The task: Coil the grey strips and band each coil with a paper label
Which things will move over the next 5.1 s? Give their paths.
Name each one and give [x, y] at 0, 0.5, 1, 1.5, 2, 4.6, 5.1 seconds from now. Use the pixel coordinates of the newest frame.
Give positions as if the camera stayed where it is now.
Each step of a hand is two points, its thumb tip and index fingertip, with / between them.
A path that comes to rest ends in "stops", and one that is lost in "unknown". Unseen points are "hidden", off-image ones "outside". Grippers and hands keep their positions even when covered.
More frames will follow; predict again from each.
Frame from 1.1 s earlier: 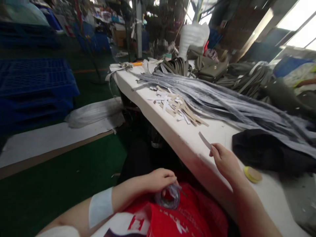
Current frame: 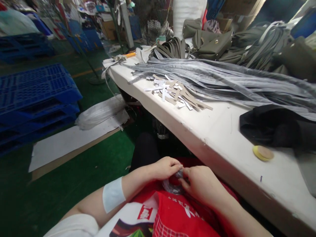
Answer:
grey strip in clear sleeve: [174, 182] [176, 183] [173, 181] [175, 182] [177, 182] hidden [211, 160]
paper label: [186, 176] [183, 177] [181, 169] [182, 169] [183, 170] hidden [214, 163]
piece of clear tape: hidden hidden hidden hidden hidden outside [219, 167]
left hand: [183, 168]/[183, 177] [188, 173]/[183, 177] [181, 171]/[178, 174] [183, 173]/[180, 175] [185, 177]/[182, 170] unknown
right hand: [184, 178]/[185, 182] [188, 166]/[189, 173] [179, 166]/[176, 169] [187, 160]/[180, 169] [182, 174]/[186, 175] outside [221, 170]/[221, 180]

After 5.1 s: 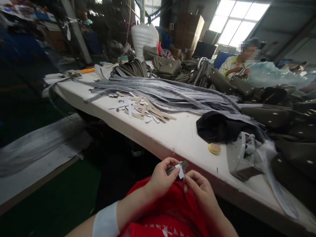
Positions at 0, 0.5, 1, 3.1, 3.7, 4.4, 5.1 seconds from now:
grey strip in clear sleeve: [178, 169] [176, 166] [185, 168] hidden hidden hidden hidden
paper label: [180, 172] [177, 168] [186, 174] hidden hidden hidden hidden
black fabric bag: [221, 127] [221, 127] [221, 127] [202, 126] [198, 135] stops
grey strip in clear sleeve: hidden hidden hidden hidden [193, 109] [194, 113] [198, 99]
left hand: [183, 170]/[180, 167] [179, 165]/[176, 165] [182, 172]/[186, 171] [176, 134]/[177, 125] [176, 137]/[174, 135] [175, 136]/[173, 135] [174, 135]/[173, 135]
right hand: [185, 177]/[187, 186] [179, 176]/[177, 178] [179, 170]/[178, 173] [201, 123]/[207, 124] [195, 111]/[196, 108] [196, 115]/[196, 115] [197, 98]/[199, 99]

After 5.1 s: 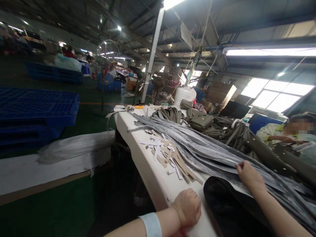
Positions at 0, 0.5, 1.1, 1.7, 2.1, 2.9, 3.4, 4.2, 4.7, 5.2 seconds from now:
grey strip in clear sleeve: [237, 168] [175, 195] [167, 215] outside outside outside outside [153, 218] outside outside
left hand: [201, 209]/[198, 207] [148, 147]/[159, 150] [141, 172]/[143, 182] outside outside outside [159, 212]/[164, 213] [154, 212]/[161, 211] outside outside

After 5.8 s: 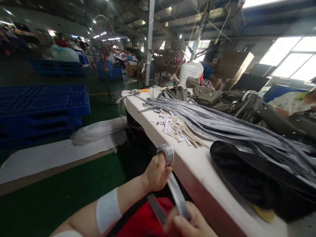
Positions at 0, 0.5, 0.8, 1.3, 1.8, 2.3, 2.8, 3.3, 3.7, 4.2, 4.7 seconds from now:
grey strip in clear sleeve: [167, 161] [177, 181] [170, 165] [176, 180] [179, 213] [165, 204] [166, 216] [165, 225] [167, 227] [167, 229] [167, 231]
paper label: hidden hidden hidden hidden hidden hidden [191, 137] [189, 200] [181, 216] [178, 221] [175, 225]
left hand: [173, 171]/[175, 167] [174, 160]/[183, 185] [178, 174]/[175, 171] [176, 164]/[183, 181] [186, 193]/[191, 192] [171, 210]/[173, 215] [170, 211]/[173, 215] [178, 208]/[177, 217] [179, 206]/[178, 217] [177, 208]/[178, 219] [178, 216]/[178, 223]
right hand: [175, 212]/[166, 228] [179, 188]/[176, 177] [181, 200]/[175, 207] [186, 182]/[177, 192] [180, 207]/[181, 212] [185, 146]/[184, 143] [197, 135]/[195, 135] [195, 196]/[193, 184] [192, 236]/[186, 234] outside [179, 217]/[180, 221]

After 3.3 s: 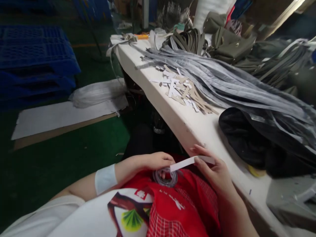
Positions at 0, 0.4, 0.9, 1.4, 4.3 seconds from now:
grey strip in clear sleeve: [165, 176] [167, 177] [167, 178] [168, 181] [202, 167]
paper label: [190, 161] [181, 173] [177, 175] [174, 177] [196, 165]
left hand: [178, 166]/[176, 171] [179, 164]/[177, 171] [177, 165]/[177, 171] [178, 171]/[177, 176] [202, 161]/[194, 159]
right hand: [197, 159]/[196, 148] [191, 188]/[185, 187] [178, 188]/[174, 191] [178, 172]/[179, 174] [297, 225]/[276, 218]

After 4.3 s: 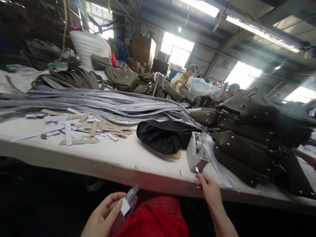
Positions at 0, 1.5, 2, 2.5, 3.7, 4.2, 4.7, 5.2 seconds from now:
grey strip in clear sleeve: [125, 205] [109, 204] [132, 177] [147, 160] [165, 139] stops
paper label: [125, 207] [112, 212] [132, 178] [145, 157] hidden hidden hidden hidden
grey strip in clear sleeve: hidden hidden hidden hidden [150, 111] [106, 158] outside [108, 189]
right hand: [199, 173]/[196, 177] [106, 218]/[103, 232] unknown

